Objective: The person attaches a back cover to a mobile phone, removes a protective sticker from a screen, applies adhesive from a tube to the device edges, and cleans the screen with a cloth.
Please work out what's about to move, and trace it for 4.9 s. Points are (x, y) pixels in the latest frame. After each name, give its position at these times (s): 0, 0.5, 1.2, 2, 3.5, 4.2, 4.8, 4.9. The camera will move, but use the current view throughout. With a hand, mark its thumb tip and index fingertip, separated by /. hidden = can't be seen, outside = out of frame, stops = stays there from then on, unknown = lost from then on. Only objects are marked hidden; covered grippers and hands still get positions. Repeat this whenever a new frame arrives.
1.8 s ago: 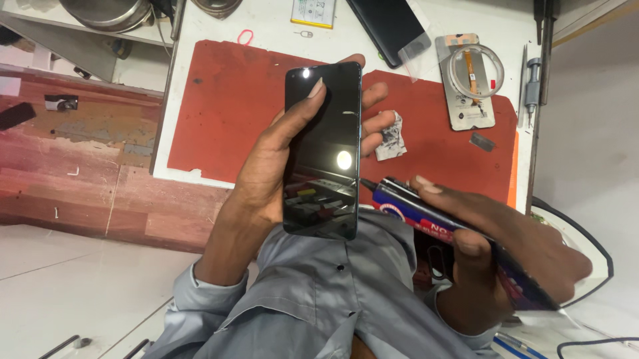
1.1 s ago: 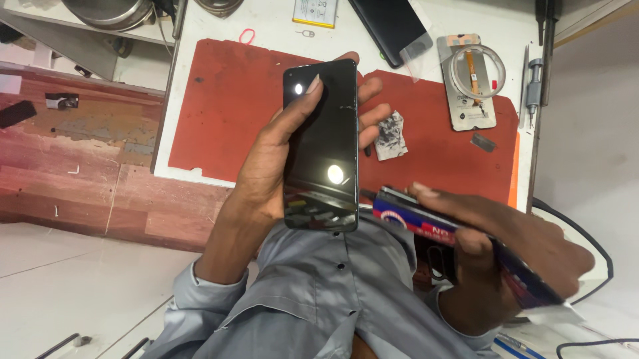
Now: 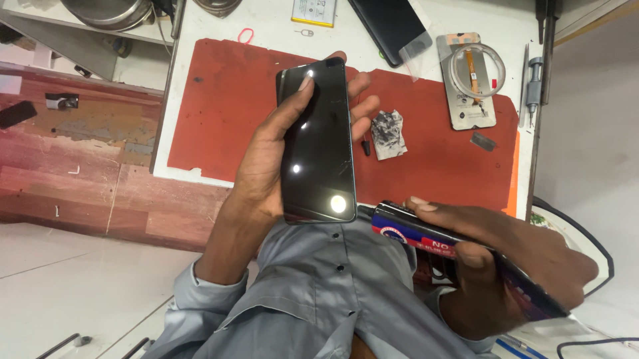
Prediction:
black-screened smartphone with blue frame: (316, 141) (315, 140) (315, 139) (315, 137) (281, 111) stops
blue and red adhesive tube: (469, 255) (478, 260) (467, 248) (472, 258) (435, 222) (423, 232) (416, 240) (411, 242)
left hand: (303, 85)/(341, 64) (301, 82)/(340, 65) (302, 81)/(340, 61) (297, 80)/(337, 58) (231, 67)/(245, 24) stops
right hand: (466, 232)/(442, 208) (483, 229)/(445, 202) (468, 221)/(445, 197) (469, 231)/(445, 204) (431, 210)/(422, 182) (413, 227)/(406, 194) (390, 226)/(386, 188) (382, 225)/(376, 186)

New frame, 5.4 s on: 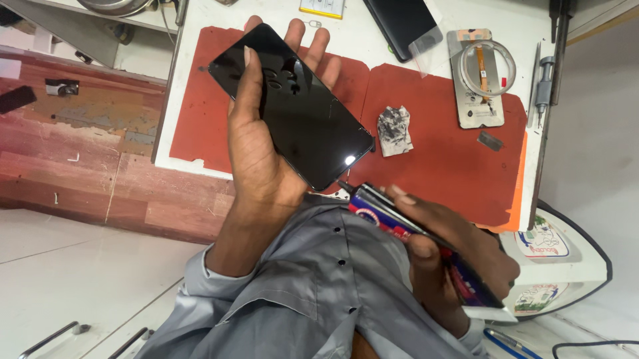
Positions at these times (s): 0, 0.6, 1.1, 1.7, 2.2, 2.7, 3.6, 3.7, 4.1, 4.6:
black-screened smartphone with blue frame: (291, 107) (292, 108) (291, 110) (292, 113) (289, 111) (224, 94) (226, 102) (227, 100) (233, 98) (237, 99)
blue and red adhesive tube: (427, 242) (438, 241) (453, 234) (464, 237) (465, 243) (426, 225) (422, 227) (424, 226) (429, 226) (427, 232)
left hand: (243, 58)/(266, 15) (244, 61)/(264, 15) (242, 61)/(260, 14) (243, 61)/(275, 16) (236, 64)/(256, 16) (174, 84)/(134, 54) (178, 96)/(121, 64) (171, 95)/(127, 64) (171, 88)/(145, 51) (178, 90)/(149, 54)
right hand: (414, 233)/(410, 201) (422, 216)/(421, 186) (442, 217)/(442, 185) (458, 219)/(456, 191) (464, 222)/(459, 185) (432, 226)/(418, 189) (419, 221)/(416, 184) (421, 221)/(415, 186) (431, 223)/(423, 186) (427, 231)/(420, 191)

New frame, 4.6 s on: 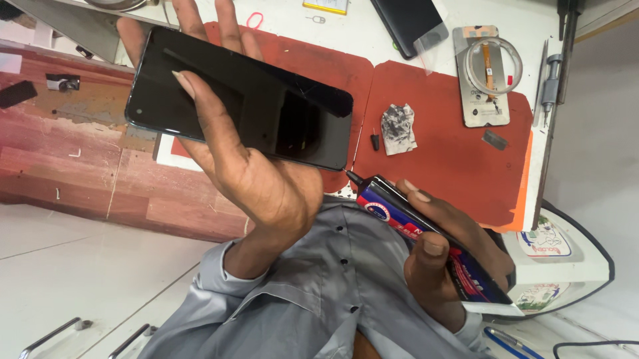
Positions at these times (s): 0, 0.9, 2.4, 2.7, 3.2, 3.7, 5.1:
black-screened smartphone with blue frame: (240, 100) (245, 105) (253, 112) (253, 111) (246, 110) (246, 110) hidden
blue and red adhesive tube: (432, 235) (423, 235) (418, 244) (422, 242) (424, 242) (425, 243) (415, 246)
left hand: (180, 91)/(151, 53) (195, 96)/(154, 58) (210, 108)/(147, 66) (213, 108)/(148, 68) (205, 103)/(145, 71) (203, 104)/(144, 72) unknown
right hand: (433, 235)/(425, 194) (413, 230)/(409, 193) (401, 237)/(403, 202) (404, 232)/(405, 197) (410, 230)/(413, 198) (410, 234)/(414, 202) (396, 236)/(402, 200)

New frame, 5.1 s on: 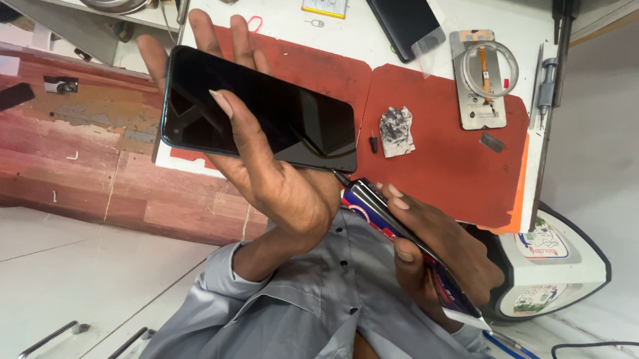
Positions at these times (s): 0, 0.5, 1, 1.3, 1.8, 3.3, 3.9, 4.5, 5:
black-screened smartphone with blue frame: hidden hidden (260, 111) (270, 114) (277, 115) (379, 153) (370, 168) stops
blue and red adhesive tube: (415, 244) (415, 245) (412, 242) (403, 244) (438, 243) (508, 137) (535, 206) (522, 228) (518, 226)
right hand: (397, 234)/(403, 199) (394, 233)/(398, 197) (395, 233)/(401, 199) (387, 230)/(396, 193) (479, 226)/(469, 185) (518, 138)/(510, 121) (571, 203)/(524, 162) (545, 225)/(503, 186) (541, 221)/(501, 185)

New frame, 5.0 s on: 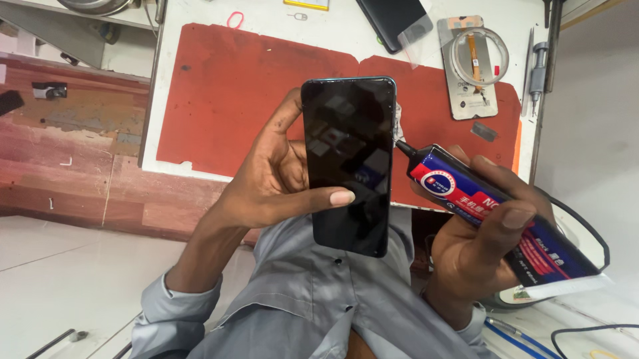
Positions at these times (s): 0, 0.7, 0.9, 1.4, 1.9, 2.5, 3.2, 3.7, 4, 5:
black-screened smartphone with blue frame: (348, 165) (347, 163) (345, 160) (345, 158) (347, 160) (346, 159) (345, 154) (344, 154) (342, 149) (334, 145)
blue and red adhesive tube: (502, 217) (499, 228) (498, 237) (493, 236) (493, 244) (493, 244) (492, 250) (501, 261) (491, 256) (478, 254)
left hand: (339, 193)/(317, 84) (339, 191)/(318, 84) (338, 190)/(313, 79) (339, 188)/(313, 78) (338, 188)/(313, 78) (339, 189)/(314, 79) (340, 186)/(318, 79) (340, 185)/(313, 77) (338, 180)/(310, 75) (331, 176)/(302, 75)
right hand: (524, 212)/(486, 175) (514, 230)/(482, 184) (507, 238)/(478, 190) (500, 230)/(472, 194) (500, 247)/(474, 197) (496, 248)/(474, 200) (501, 228)/(475, 193) (490, 233)/(476, 187) (489, 236)/(472, 204) (475, 227)/(459, 201)

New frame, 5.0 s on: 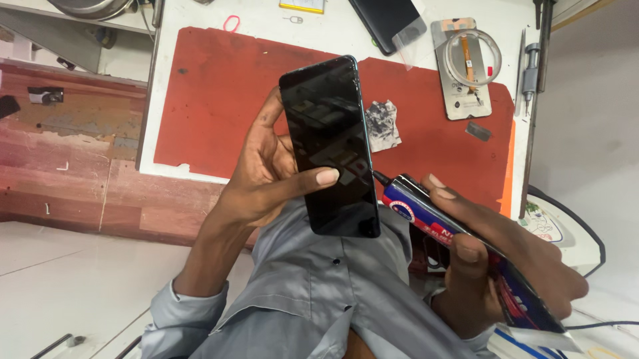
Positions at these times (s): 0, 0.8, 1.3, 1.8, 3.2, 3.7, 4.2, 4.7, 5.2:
black-screened smartphone with blue frame: (330, 146) (319, 134) (321, 133) (320, 131) (315, 127) (315, 124) (312, 122) stops
blue and red adhesive tube: (471, 249) (466, 239) (472, 244) (478, 247) (478, 260) (482, 255) (533, 230) (506, 217) (499, 226)
left hand: (327, 176)/(298, 77) (320, 157)/(285, 71) (319, 156)/(289, 70) (318, 154)/(287, 70) (314, 149)/(275, 68) (313, 145)/(274, 66) (306, 143)/(275, 70) stops
right hand: (467, 223)/(452, 198) (451, 214)/(442, 189) (464, 220)/(447, 193) (467, 206)/(449, 183) (453, 210)/(437, 195) (471, 241)/(462, 227) (578, 247)/(532, 205) (511, 207)/(477, 196) (491, 208)/(459, 200)

